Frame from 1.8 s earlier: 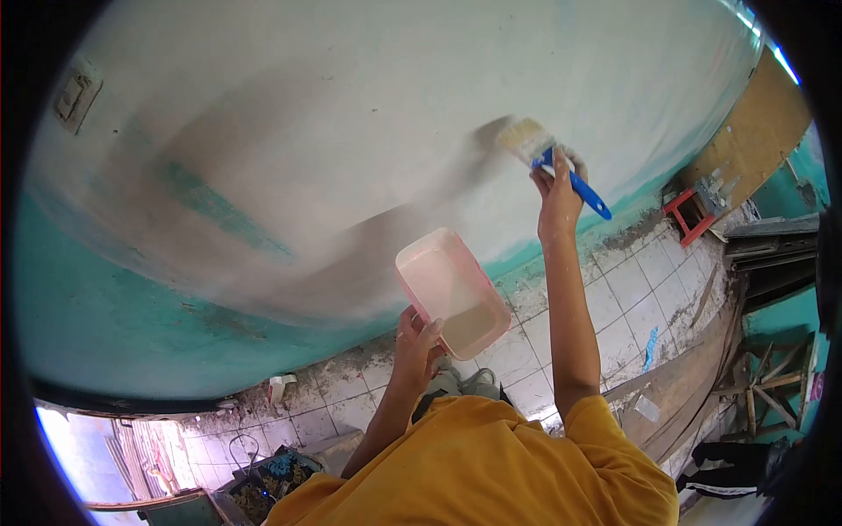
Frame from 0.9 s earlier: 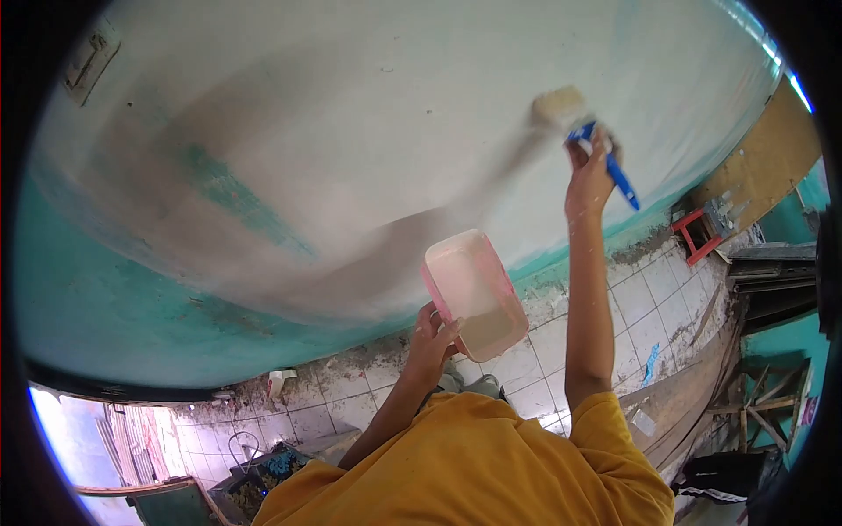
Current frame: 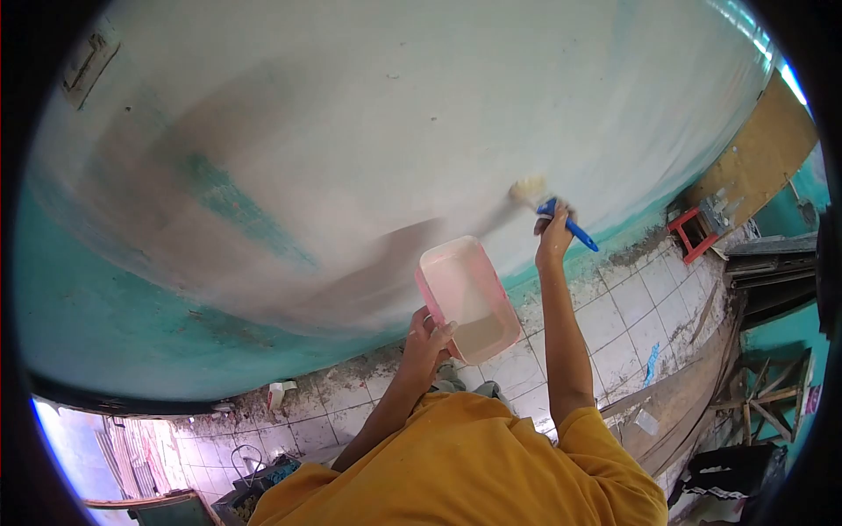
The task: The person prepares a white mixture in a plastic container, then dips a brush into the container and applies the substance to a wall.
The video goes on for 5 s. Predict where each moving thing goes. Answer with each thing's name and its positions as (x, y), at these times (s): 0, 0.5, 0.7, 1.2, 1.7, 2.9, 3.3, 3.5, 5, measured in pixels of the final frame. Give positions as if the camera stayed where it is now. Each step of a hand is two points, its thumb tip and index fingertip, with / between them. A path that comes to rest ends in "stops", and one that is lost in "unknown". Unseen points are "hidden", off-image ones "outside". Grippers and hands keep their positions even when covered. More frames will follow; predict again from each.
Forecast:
pink rectangular plastic container: (468, 300) (465, 303) (462, 305) (466, 307) (470, 305) (466, 299) (463, 299) (462, 299) (450, 301)
blue-handled paintbrush: (553, 210) (595, 127) (548, 212) (598, 117) (557, 202) (547, 205) (559, 173) (558, 167) (535, 195)
left hand: (450, 324)/(439, 307) (446, 329)/(435, 311) (444, 330)/(433, 312) (448, 330)/(437, 314) (451, 327)/(442, 312) (446, 319)/(440, 305) (442, 318)/(435, 305) (441, 318)/(436, 304) (431, 323)/(423, 310)
right hand: (561, 200)/(557, 201) (606, 123)/(601, 123) (558, 201)/(554, 204) (610, 108)/(605, 109) (567, 189)/(559, 196) (561, 210)/(553, 203) (570, 171)/(561, 170) (575, 177)/(566, 167) (550, 203)/(544, 196)

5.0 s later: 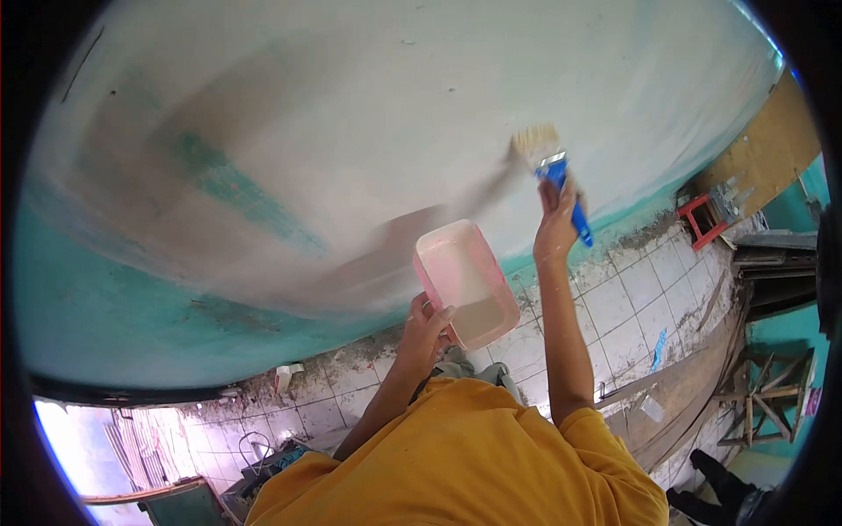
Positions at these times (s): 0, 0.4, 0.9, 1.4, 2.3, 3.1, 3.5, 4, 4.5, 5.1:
pink rectangular plastic container: (466, 284) (459, 290) (460, 301) (462, 312) (486, 316) (515, 306) (515, 294) (543, 291) (523, 268) (511, 256)
blue-handled paintbrush: (555, 175) (537, 197) (522, 229) (561, 163) (589, 164) (587, 314) (611, 301) (642, 282) (652, 182) (621, 157)
left hand: (446, 307)/(437, 293) (441, 316)/(431, 301) (443, 331)/(433, 315) (449, 346)/(441, 330) (473, 350)/(462, 333) (511, 340)/(483, 317) (510, 330)/(482, 308) (532, 326)/(509, 302) (509, 296)/(492, 281) (498, 282)/(480, 268)
right hand: (571, 183)/(564, 176) (550, 192)/(543, 192) (536, 229)/(525, 230) (578, 178)/(564, 171) (611, 173)/(592, 159) (586, 296)/(586, 306) (623, 278)/(610, 288) (664, 258)/(644, 271) (669, 183)/(659, 183) (636, 158)/(625, 156)

